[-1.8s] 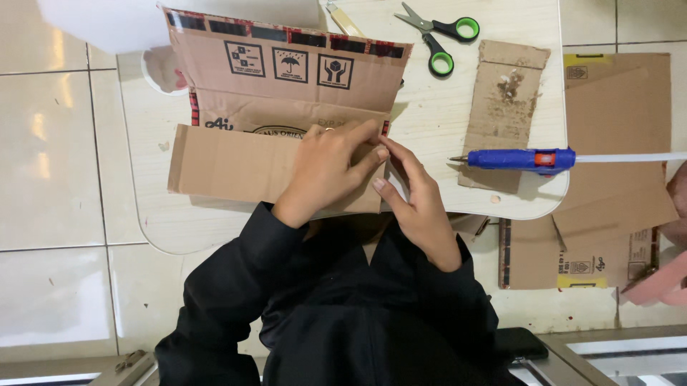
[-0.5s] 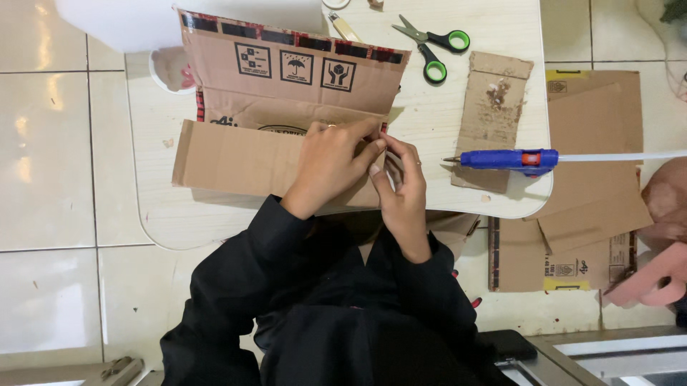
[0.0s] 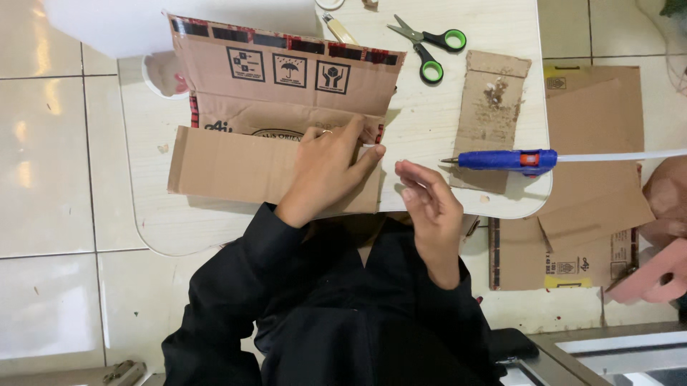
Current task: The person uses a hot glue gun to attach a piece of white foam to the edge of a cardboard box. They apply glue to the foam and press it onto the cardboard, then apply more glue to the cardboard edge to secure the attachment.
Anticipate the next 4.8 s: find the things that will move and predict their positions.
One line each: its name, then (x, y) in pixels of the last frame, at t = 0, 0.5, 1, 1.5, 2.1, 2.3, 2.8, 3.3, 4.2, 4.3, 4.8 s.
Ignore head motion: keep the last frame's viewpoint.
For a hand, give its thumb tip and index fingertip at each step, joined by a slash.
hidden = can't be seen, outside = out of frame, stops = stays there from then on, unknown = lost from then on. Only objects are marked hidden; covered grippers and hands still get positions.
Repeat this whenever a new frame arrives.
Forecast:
folded printed cardboard box: (279, 127) (288, 121) (301, 116) (299, 111) (293, 115) (290, 122) (281, 143) (279, 146) stops
blue hot glue gun: (510, 161) (510, 161) (516, 153) (519, 140) (452, 117) (450, 118) (450, 126) (451, 131) (454, 131) (454, 131) (468, 124)
small white foam piece: hidden (374, 148) (395, 146) (386, 143) (383, 140) (381, 148) (380, 162) stops
left hand: (378, 151)/(369, 141) (387, 147)/(374, 140) (390, 167)/(393, 150) (401, 197)/(384, 146) (394, 188)/(383, 150) (392, 193)/(380, 162) (392, 202)/(380, 177) stops
right hand: (403, 189)/(403, 164) (523, 214)/(531, 215) (503, 168)/(555, 145) (503, 159)/(550, 135) (450, 140)/(476, 118) (447, 143)/(475, 120) (447, 146)/(475, 128) (453, 151)/(476, 137) (467, 151)/(479, 141) (469, 150)/(480, 139) (468, 143)/(490, 155)

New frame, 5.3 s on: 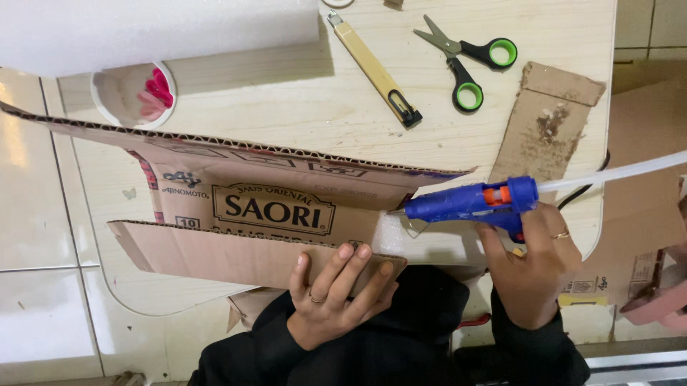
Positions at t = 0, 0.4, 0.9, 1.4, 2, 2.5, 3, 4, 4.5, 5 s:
blue hot glue gun: (478, 202) (498, 206) (489, 202) (545, 213) (492, 207) (491, 206) (501, 204) (491, 205) (499, 203) (484, 201)
right hand: (479, 214)/(512, 214) (505, 220)/(522, 220) (500, 218)/(522, 241) (511, 216)/(560, 198) (493, 226)/(516, 234) (503, 228)/(516, 223) (506, 220)/(526, 235) (494, 221)/(514, 225) (509, 221)/(537, 245) (475, 217)/(516, 235)

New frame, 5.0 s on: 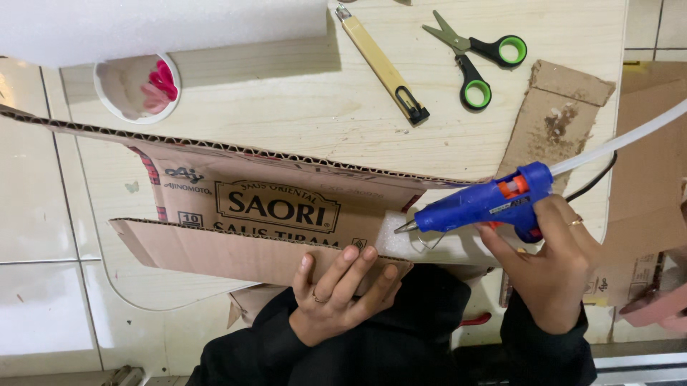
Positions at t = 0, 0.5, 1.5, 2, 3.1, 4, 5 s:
blue hot glue gun: (492, 200) (489, 200) (512, 207) (508, 204) (501, 199) (503, 213) (496, 215)
right hand: (482, 216)/(523, 235) (504, 217)/(526, 222) (521, 224)/(549, 256) (492, 218)/(536, 231) (507, 217)/(535, 231) (481, 231)/(528, 214) (510, 231)/(537, 252)

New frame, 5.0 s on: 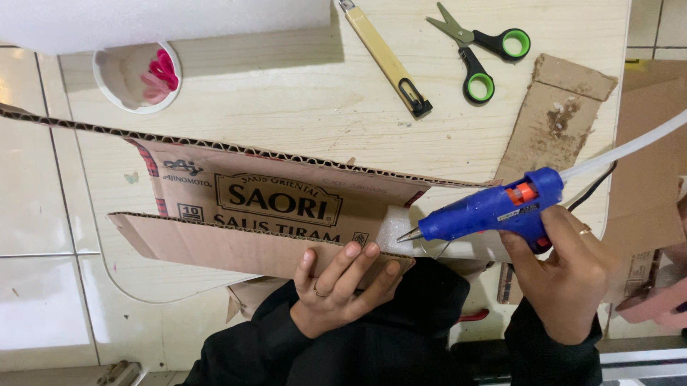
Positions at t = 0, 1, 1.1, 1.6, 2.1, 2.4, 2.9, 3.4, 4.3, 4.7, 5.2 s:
folded printed cardboard box: (266, 207) (265, 207) (266, 209) (267, 206) (276, 191) (280, 191) (277, 200) (263, 206) (236, 240) (236, 246) (239, 234)
blue hot glue gun: (499, 207) (508, 199) (509, 195) (599, 206) (587, 214) (589, 219) (584, 221) stops
small white foam piece: (395, 228) (395, 230) (395, 229) (396, 230) (401, 224) (402, 230) (394, 258) (367, 288) hidden hidden hidden
left hand: (399, 276)/(395, 264) (400, 274)/(394, 263) (399, 274)/(396, 263) (400, 277)/(394, 263) (408, 280)/(400, 255) (408, 290)/(402, 257) (382, 318)/(388, 268) (354, 335)/(368, 301) (354, 346)/(339, 305) (353, 325)/(347, 311) (352, 326)/(347, 287)
right hand: (512, 223)/(540, 244) (502, 217)/(544, 243) (490, 214)/(545, 235) (560, 208)/(624, 201) (555, 220)/(593, 195) (557, 232)/(605, 195) (522, 308)/(526, 303) (416, 242)/(392, 228) (404, 298)/(369, 254) (403, 308)/(366, 257) (404, 300)/(371, 255)

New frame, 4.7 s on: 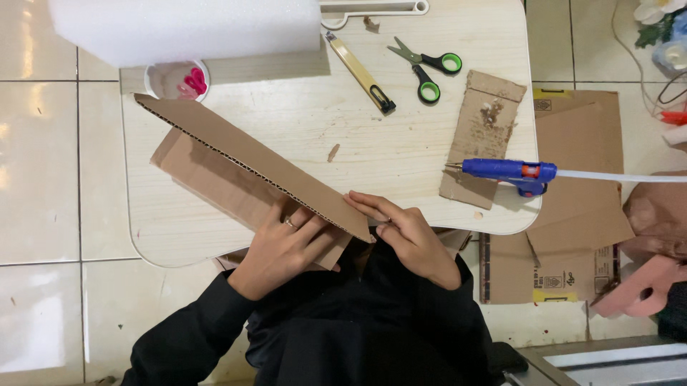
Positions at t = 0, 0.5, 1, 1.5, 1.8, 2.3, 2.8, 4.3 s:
left hand: (342, 238)/(337, 233) (343, 266)/(337, 224) (345, 274)/(339, 228) (340, 278)/(343, 223) (346, 280)/(341, 229) (334, 268)/(344, 223) (333, 266)/(340, 223) (345, 277)/(342, 227)
right hand: (380, 229)/(351, 194) (381, 227)/(355, 194) (387, 226)/(356, 193) (384, 247)/(360, 191) (384, 226)/(359, 185) (379, 234)/(353, 187) (377, 235)/(352, 186) (379, 229)/(353, 184)

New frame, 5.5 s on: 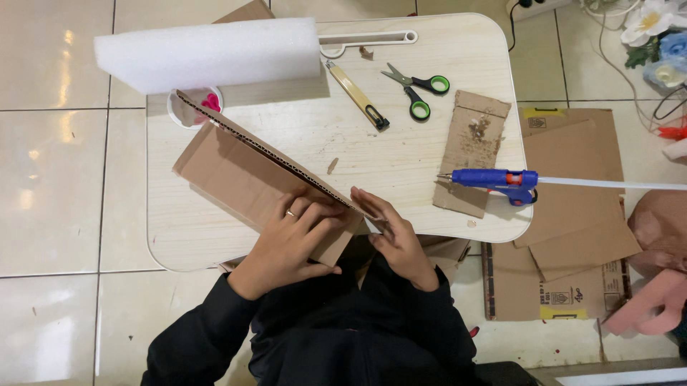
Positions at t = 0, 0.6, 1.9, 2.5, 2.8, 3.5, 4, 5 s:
folded printed cardboard box: (268, 174) (276, 179) (297, 184) stops
blue hot glue gun: (497, 180) (497, 180) (468, 190) (455, 183) (463, 186) (462, 183) (453, 181) (455, 185)
left hand: (347, 276)/(340, 227) (360, 271)/(359, 217) (386, 236)/(374, 199) stops
right hand: (368, 236)/(360, 190) (423, 236)/(430, 215) (449, 209)/(477, 205) (446, 204)/(469, 205) (449, 206)/(478, 207) (453, 205)/(480, 203) (452, 204)/(473, 202) (457, 208)/(475, 214)

